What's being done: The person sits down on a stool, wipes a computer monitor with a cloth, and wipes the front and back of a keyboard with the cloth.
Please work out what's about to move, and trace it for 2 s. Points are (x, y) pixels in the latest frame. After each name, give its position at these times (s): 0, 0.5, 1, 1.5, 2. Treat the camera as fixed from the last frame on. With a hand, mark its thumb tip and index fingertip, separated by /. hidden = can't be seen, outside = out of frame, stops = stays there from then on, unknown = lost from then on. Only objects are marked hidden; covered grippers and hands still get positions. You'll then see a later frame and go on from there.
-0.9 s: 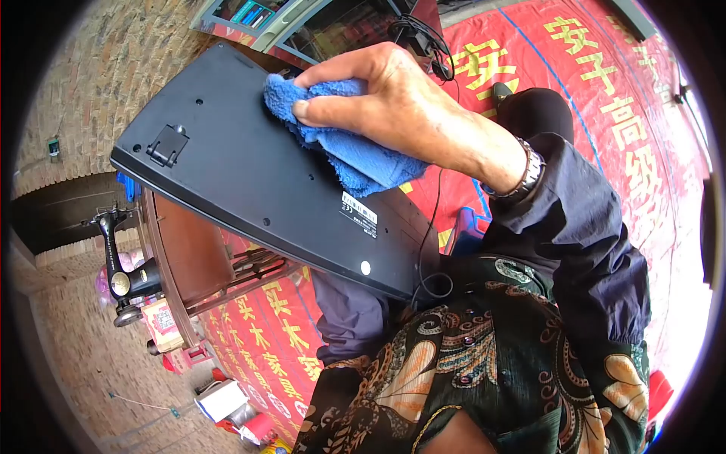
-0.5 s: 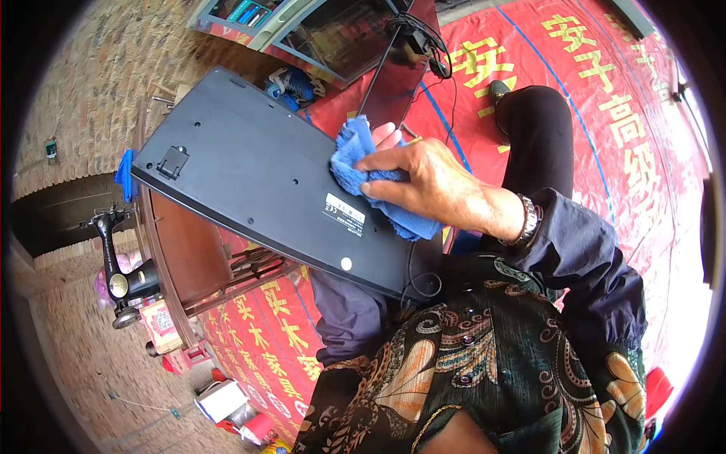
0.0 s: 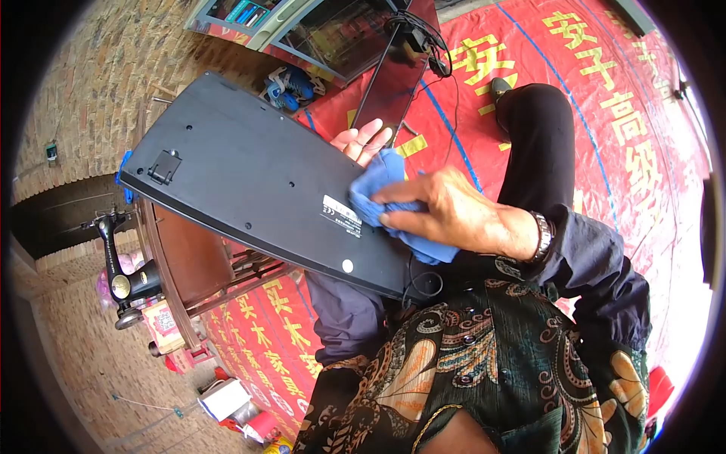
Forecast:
black keyboard: (279, 193) (277, 197) (276, 203) (276, 199) (279, 215)
blue cloth: (397, 207) (412, 229) (360, 226) (336, 240) (500, 158)
left hand: (341, 166)/(361, 131) (322, 163)/(350, 136) (318, 170)/(345, 141) (315, 180)/(339, 151) (305, 188)/(322, 160)
right hand: (392, 220)/(380, 204) (408, 244)/(398, 229) (369, 254)/(354, 236) (353, 275)/(335, 256) (509, 137)/(500, 124)

